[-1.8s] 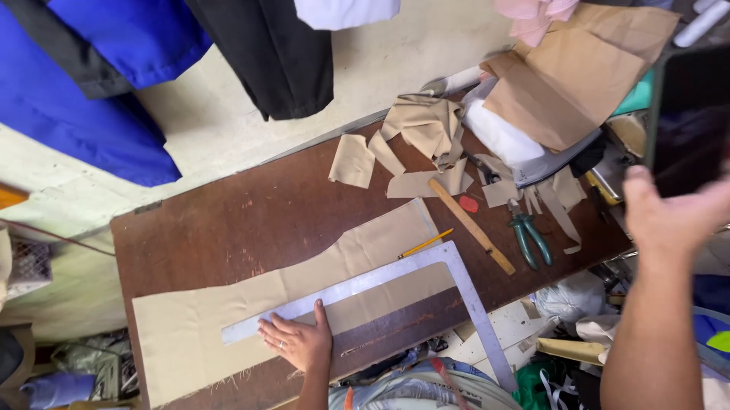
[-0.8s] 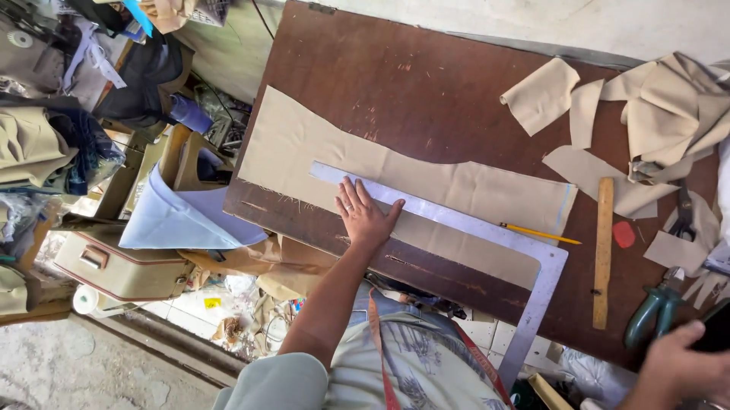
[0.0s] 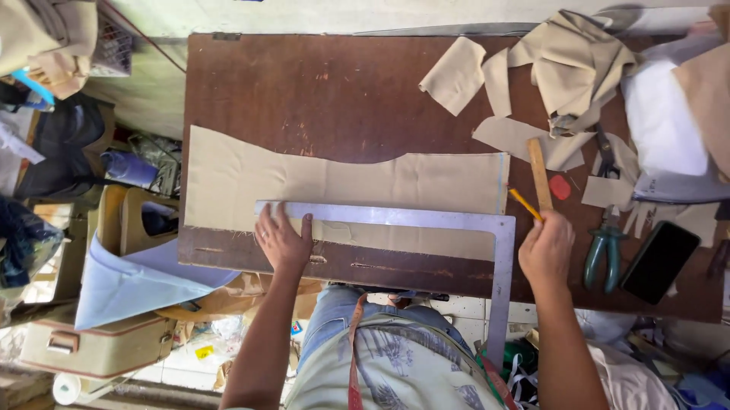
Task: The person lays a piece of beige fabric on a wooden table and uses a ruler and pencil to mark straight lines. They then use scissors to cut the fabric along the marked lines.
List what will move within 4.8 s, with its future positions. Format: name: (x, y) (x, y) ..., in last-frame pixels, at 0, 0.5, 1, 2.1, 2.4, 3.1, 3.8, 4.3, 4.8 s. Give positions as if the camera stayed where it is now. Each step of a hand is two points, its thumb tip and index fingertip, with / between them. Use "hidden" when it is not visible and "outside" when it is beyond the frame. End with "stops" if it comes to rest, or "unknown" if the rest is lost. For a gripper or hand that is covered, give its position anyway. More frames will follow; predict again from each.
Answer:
metal L-square ruler: (411, 218) (418, 216) (421, 213) (415, 212) (420, 214) (418, 214) (415, 215) (418, 224) (371, 229)
yellow pencil: (526, 205) (508, 246) (521, 244) (518, 237) (387, 209) (356, 185) (541, 230) (531, 266) (470, 260)
left hand: (314, 215)/(289, 203) (338, 205)/(287, 198) (336, 203)/(284, 196) (340, 203)/(289, 197) (339, 203)/(292, 198) (338, 201)/(292, 199) (341, 204)/(290, 199) (337, 210)/(289, 200) (278, 213)/(236, 207)
right hand: (535, 222)/(538, 216) (497, 257)/(522, 251) (501, 254)/(527, 253) (514, 246)/(517, 247) (373, 207)/(370, 203) (349, 187)/(351, 190) (529, 227)/(530, 219) (499, 264)/(523, 252) (449, 256)/(472, 242)

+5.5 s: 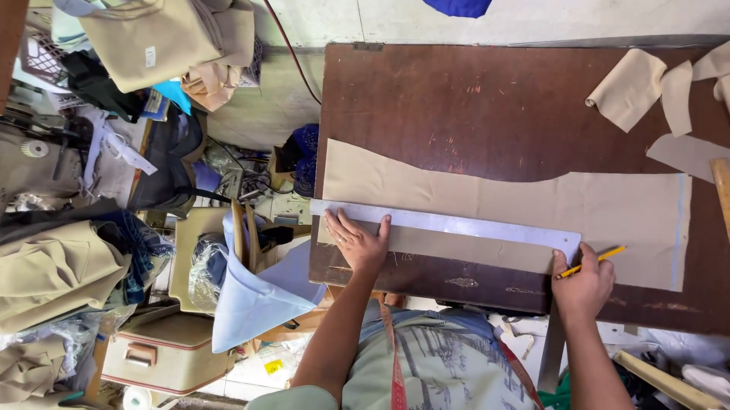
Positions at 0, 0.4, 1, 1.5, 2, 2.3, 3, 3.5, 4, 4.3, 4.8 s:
metal L-square ruler: (473, 227) (472, 227) (471, 225) (477, 223) (479, 224) (468, 225) (525, 231) (550, 231) (545, 231) (537, 235) (534, 232)
yellow pencil: (591, 262) (587, 260) (589, 257) (393, 204) (367, 193) (554, 227) (650, 330) (625, 306) (388, 198) (383, 187) (637, 337)
right hand: (559, 253)/(584, 242) (557, 250)/(581, 244) (561, 249)/(584, 238) (384, 201)/(382, 199) (363, 190)/(363, 192) (551, 228)/(551, 222) (619, 328)/(642, 318) (625, 318)/(640, 300) (382, 205)/(378, 203) (369, 193)/(365, 192) (597, 317)/(617, 312)

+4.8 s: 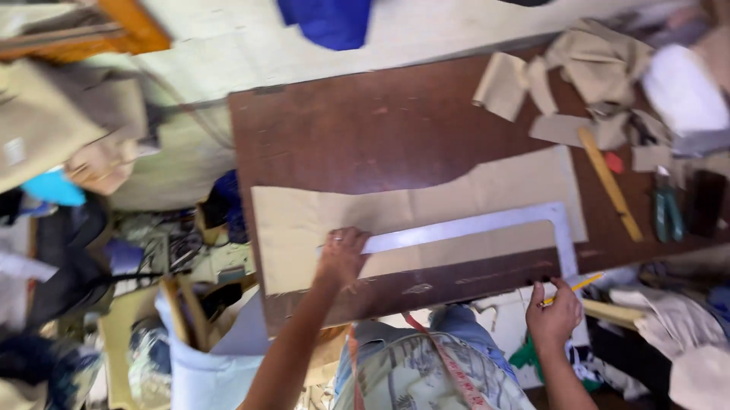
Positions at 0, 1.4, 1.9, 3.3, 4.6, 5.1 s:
metal L-square ruler: (468, 225) (464, 214) (437, 101) (420, 104) stops
yellow pencil: (571, 289) (612, 196) (566, 157) stops
dark metal scissors: (641, 129) (641, 129) (641, 129) hidden (310, 321) (309, 310)
left hand: (370, 253)/(368, 234) (530, 200)/(541, 190) (498, 81)/(513, 71) (274, 291)/(253, 293) (273, 298)/(256, 284) (275, 299)/(258, 286)
right hand: (538, 283)/(551, 274) (645, 219)/(660, 194) (648, 209)/(659, 200) (618, 229)/(610, 221) (295, 341)/(306, 356) (295, 321)/(304, 339)

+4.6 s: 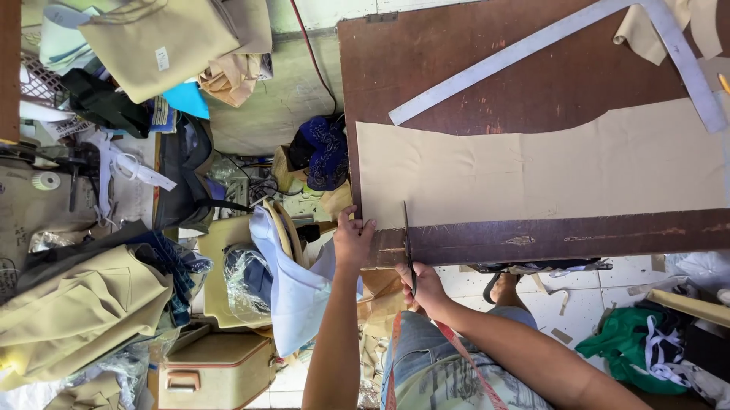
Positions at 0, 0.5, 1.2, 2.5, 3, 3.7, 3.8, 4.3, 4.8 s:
dark metal scissors: (408, 248) (407, 239) (433, 247) outside outside outside outside outside outside
left hand: (371, 223)/(354, 209) (372, 226)/(356, 211) (366, 217)/(351, 207) outside/(715, 187) (727, 228)/(716, 186) (712, 228)/(720, 185) (713, 228)/(723, 183) (715, 225)/outside (713, 224)/outside
right hand: (394, 264)/(401, 282) (394, 246)/(400, 265) (430, 259)/(435, 290) (718, 247)/(727, 271) outside (716, 212)/(719, 237) (719, 213)/(720, 237) outside outside

